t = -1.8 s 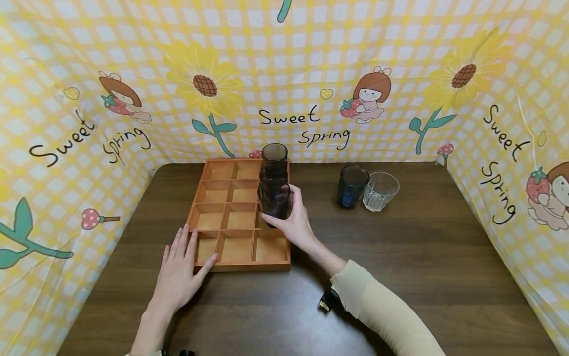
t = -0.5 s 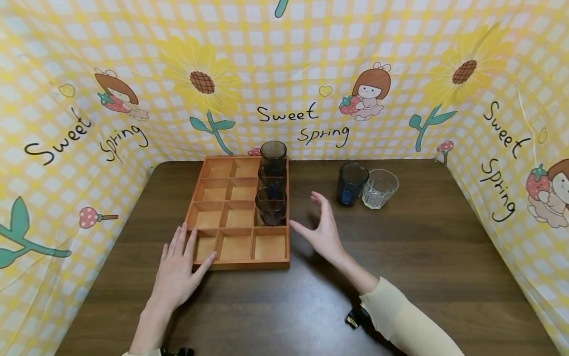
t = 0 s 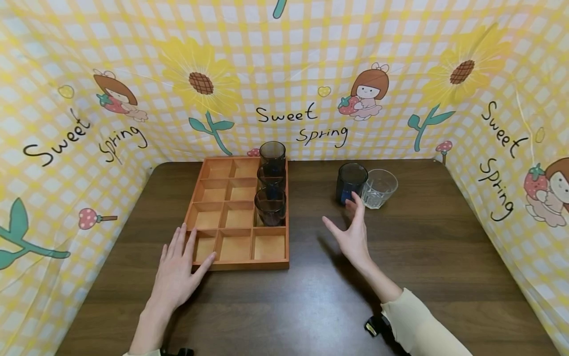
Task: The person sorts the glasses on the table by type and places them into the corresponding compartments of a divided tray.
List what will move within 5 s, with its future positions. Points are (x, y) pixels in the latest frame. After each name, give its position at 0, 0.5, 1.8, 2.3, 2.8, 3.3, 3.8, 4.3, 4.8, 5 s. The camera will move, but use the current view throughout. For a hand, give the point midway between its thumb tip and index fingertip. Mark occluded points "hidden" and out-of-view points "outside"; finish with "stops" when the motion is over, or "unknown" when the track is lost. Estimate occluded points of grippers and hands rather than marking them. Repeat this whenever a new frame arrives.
dark blue glass: (350, 183) (350, 183) (349, 183) (342, 188) (324, 201) (305, 213) (282, 223) (269, 231) stops
right hand: (328, 204) (345, 200) (341, 179) (332, 182) (316, 194) (297, 208) (274, 217) (261, 227) (260, 231) (260, 232)

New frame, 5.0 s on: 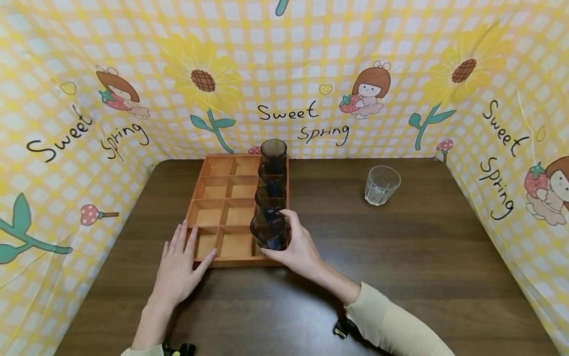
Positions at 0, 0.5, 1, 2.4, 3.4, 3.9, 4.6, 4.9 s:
clear faceted glass: (381, 186) (381, 186) (381, 186) (381, 185) (360, 182) (328, 171) (278, 147) (260, 145)
right hand: (261, 229) (262, 231) (294, 228) (376, 186) (349, 174) (320, 156) (273, 136) (252, 135)

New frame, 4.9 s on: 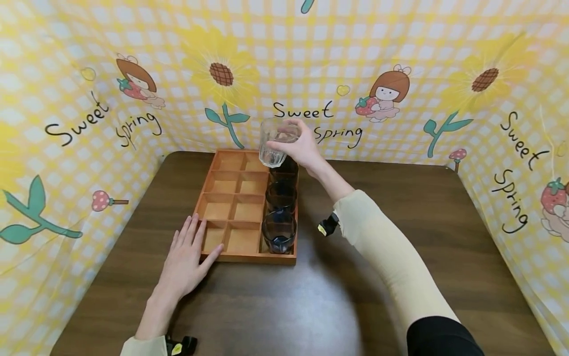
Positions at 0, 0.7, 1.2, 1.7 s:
clear faceted glass: (276, 142) (262, 147) (256, 151) (255, 152)
right hand: (268, 132) (254, 144) (247, 151) (245, 152)

